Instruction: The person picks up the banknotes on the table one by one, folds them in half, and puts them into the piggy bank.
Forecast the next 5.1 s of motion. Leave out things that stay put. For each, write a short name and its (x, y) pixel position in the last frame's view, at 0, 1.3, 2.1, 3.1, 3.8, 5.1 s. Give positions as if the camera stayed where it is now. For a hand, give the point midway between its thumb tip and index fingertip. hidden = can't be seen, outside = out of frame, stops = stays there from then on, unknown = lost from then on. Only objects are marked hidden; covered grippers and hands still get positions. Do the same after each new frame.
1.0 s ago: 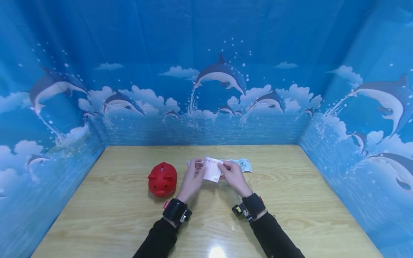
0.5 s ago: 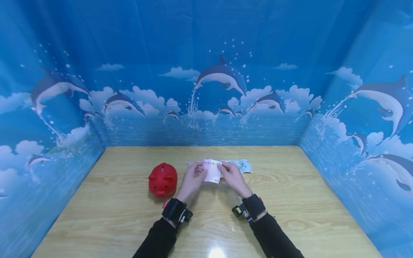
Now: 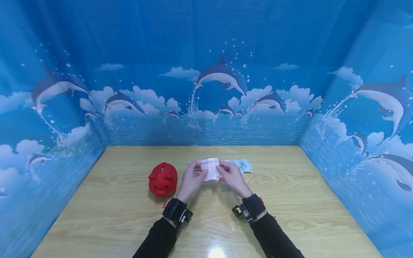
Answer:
left hand: (204, 168) (210, 167) (211, 167) (215, 170) stops

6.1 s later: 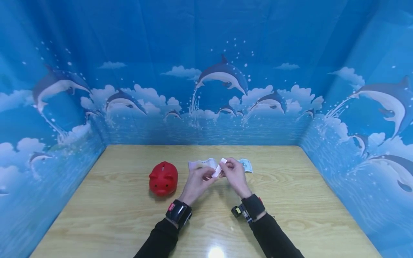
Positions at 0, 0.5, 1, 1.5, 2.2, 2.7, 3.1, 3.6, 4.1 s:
pink banknote: (219, 168) (217, 166) (218, 164) (216, 166) (214, 166) (214, 167) (210, 169) (206, 170) (198, 169)
left hand: (216, 175) (214, 172) (215, 172) (213, 174) (208, 173) (203, 172) (195, 169) (185, 167) (177, 168)
right hand: (219, 163) (215, 164) (214, 164) (212, 167) (212, 167) (212, 168) (208, 171) (204, 171) (195, 168)

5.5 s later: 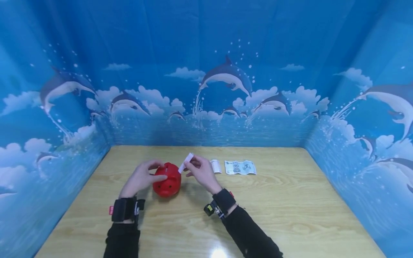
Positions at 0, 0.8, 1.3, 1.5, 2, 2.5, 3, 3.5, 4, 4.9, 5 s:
pink banknote: (185, 163) (177, 162) (173, 161) (171, 160) (169, 160) (167, 159) (166, 160) (165, 163) hidden hidden hidden
right hand: (183, 162) (175, 161) (170, 159) (170, 159) (166, 158) (164, 159) (162, 163) stops

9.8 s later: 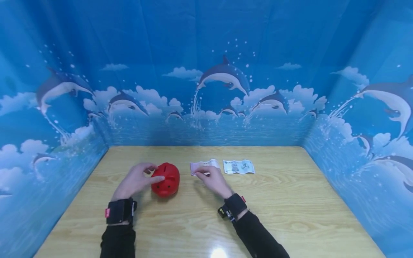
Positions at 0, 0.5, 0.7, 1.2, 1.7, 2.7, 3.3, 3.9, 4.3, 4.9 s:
pale green banknote: (239, 167) (239, 167) (239, 167) (239, 167) (239, 167) (237, 166) (236, 171) (235, 175) stops
left hand: (160, 173) (165, 174) (169, 172) (178, 171) (187, 174) (210, 182) (213, 182) (214, 187) (214, 187) (214, 181)
right hand: (194, 173) (203, 170) (207, 169) (215, 167) (224, 167) (241, 170) (243, 170) (243, 176) (244, 172) (240, 168)

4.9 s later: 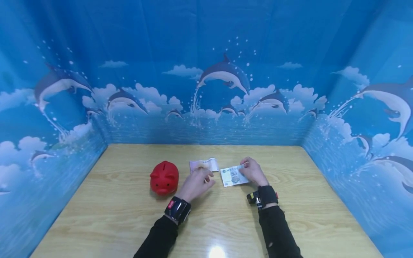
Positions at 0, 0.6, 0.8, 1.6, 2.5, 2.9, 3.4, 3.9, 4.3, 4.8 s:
pale green banknote: (235, 176) (224, 168) (222, 168) (214, 167) stops
left hand: (213, 180) (210, 169) (208, 166) (200, 163) (207, 166) (207, 164) (213, 161) stops
right hand: (240, 168) (231, 161) (227, 161) (221, 163) (218, 163) (215, 162) (216, 159) (217, 156) (214, 160) (214, 161)

